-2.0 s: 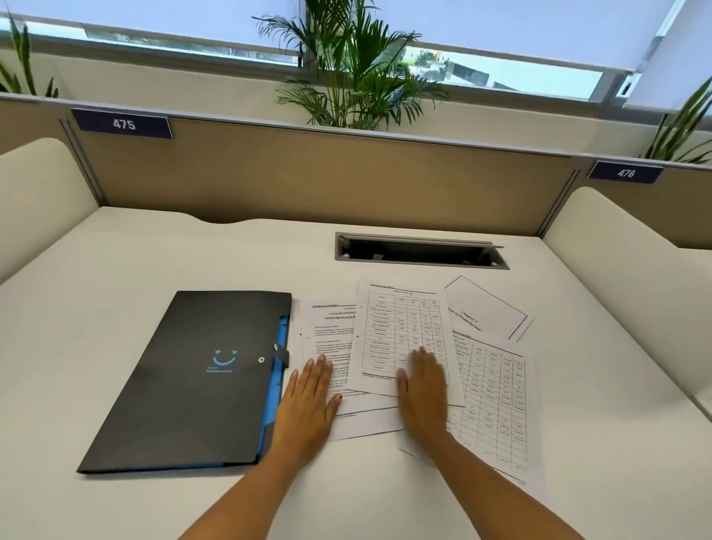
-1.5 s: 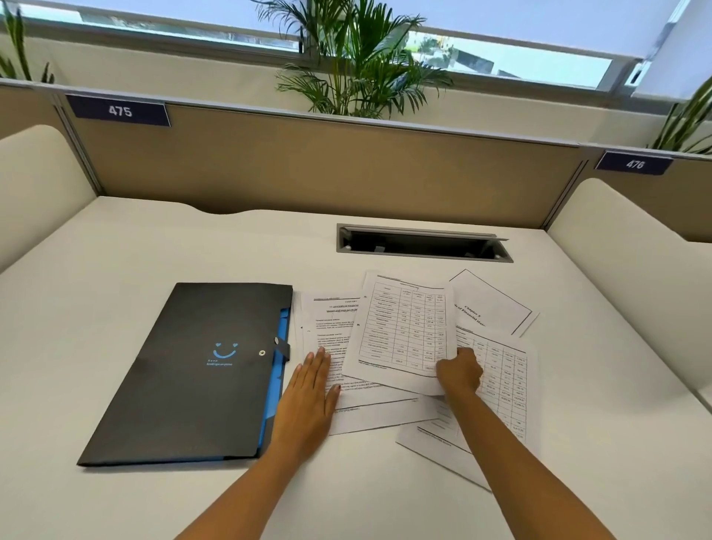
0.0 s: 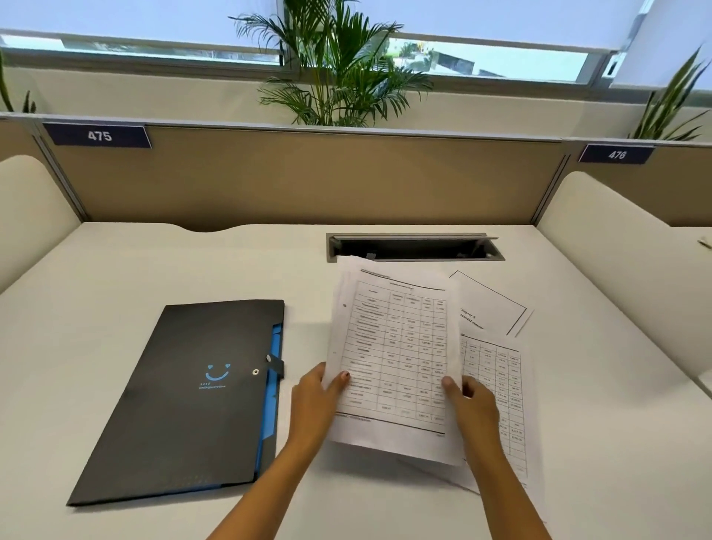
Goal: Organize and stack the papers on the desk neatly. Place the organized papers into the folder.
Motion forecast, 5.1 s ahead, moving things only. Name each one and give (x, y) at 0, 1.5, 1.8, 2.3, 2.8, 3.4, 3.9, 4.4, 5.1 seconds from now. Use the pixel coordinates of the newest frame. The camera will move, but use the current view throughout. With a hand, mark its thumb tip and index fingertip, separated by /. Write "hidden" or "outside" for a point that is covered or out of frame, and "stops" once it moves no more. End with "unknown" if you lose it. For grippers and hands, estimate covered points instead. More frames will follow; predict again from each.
stack of printed papers: (395, 356) (464, 308) (462, 308) (425, 310) (397, 264) (397, 270) (394, 283) (396, 289) (380, 303)
left hand: (346, 367)/(341, 363) (420, 303)/(421, 293) (419, 316)/(407, 297) (381, 307)/(376, 302) (346, 260)/(346, 254) (330, 273)/(339, 265) (327, 293)/(336, 284) (335, 317)/(337, 310) (324, 333)/(327, 328)
right hand: (446, 376)/(442, 383) (485, 348)/(503, 339) (470, 342)/(502, 343) (462, 337)/(471, 323) (439, 286)/(449, 280) (452, 301)/(444, 296) (449, 318)/(440, 310) (443, 339)/(437, 312) (431, 341)/(420, 343)

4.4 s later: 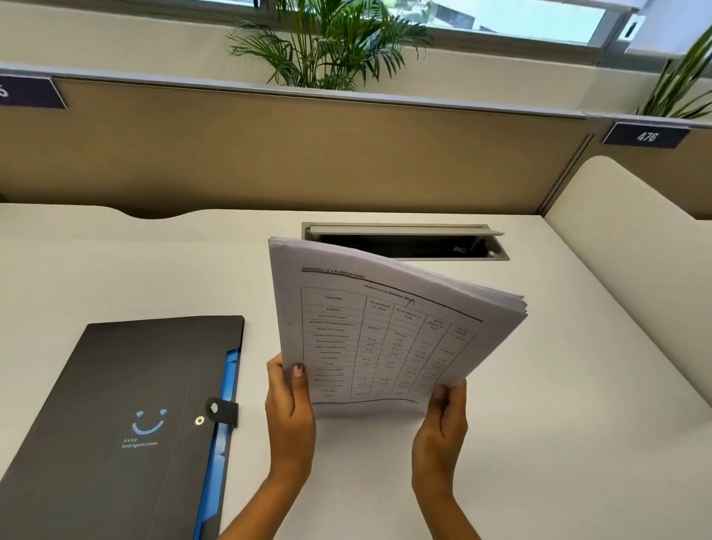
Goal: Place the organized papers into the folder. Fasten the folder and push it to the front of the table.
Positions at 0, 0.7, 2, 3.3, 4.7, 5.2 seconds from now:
black and blue smiley folder: (133, 425) (133, 425) (100, 436) (94, 438) (134, 452) (107, 434)
stack of printed papers: (380, 332) (360, 344) (327, 389) (188, 417) (200, 497) (200, 497)
left hand: (298, 364)/(302, 351) (284, 380)/(290, 369) (140, 506)/(111, 467) (32, 479)/outside (95, 480)/(115, 531) (47, 472)/(80, 461)
right hand: (439, 386)/(434, 360) (424, 389)/(410, 392) (386, 429)/(380, 416) (230, 415)/(245, 376) (264, 395)/(270, 379) (189, 351)/(194, 337)

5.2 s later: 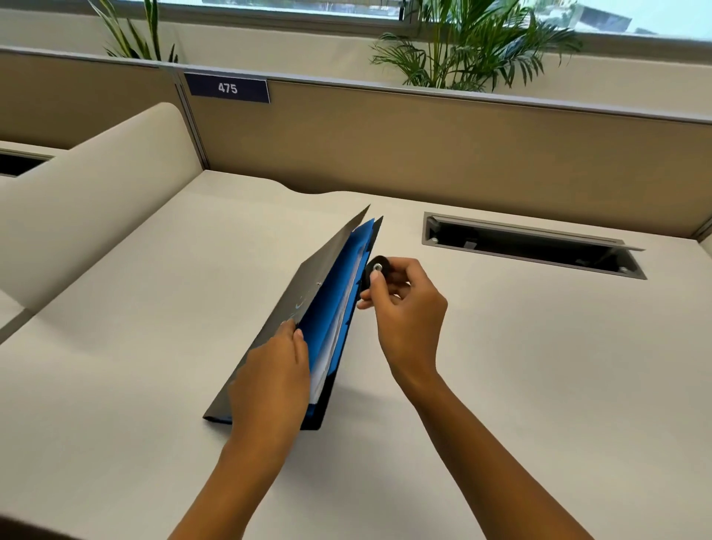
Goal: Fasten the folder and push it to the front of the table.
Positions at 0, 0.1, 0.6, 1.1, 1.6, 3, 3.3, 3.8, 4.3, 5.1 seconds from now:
black and blue smiley folder: (300, 323) (297, 317) (297, 319) (318, 343) (320, 356) (318, 355) (320, 354) (319, 354) (323, 358) (368, 214)
left hand: (290, 323)/(295, 329) (305, 327)/(302, 323) (329, 335)/(316, 315) (343, 366)/(343, 338) (352, 386)/(340, 370) (353, 398)/(344, 366) (352, 397)/(344, 366) (320, 369)/(305, 330) (251, 361)/(238, 352) (312, 229)/(309, 223)
right hand: (375, 270)/(379, 262) (369, 266)/(373, 258) (370, 267)/(374, 260) (396, 311)/(398, 305) (383, 351)/(385, 338) (365, 391)/(373, 361) (364, 395)/(372, 362) (403, 366)/(411, 341) (390, 385)/(398, 371) (421, 244)/(428, 228)

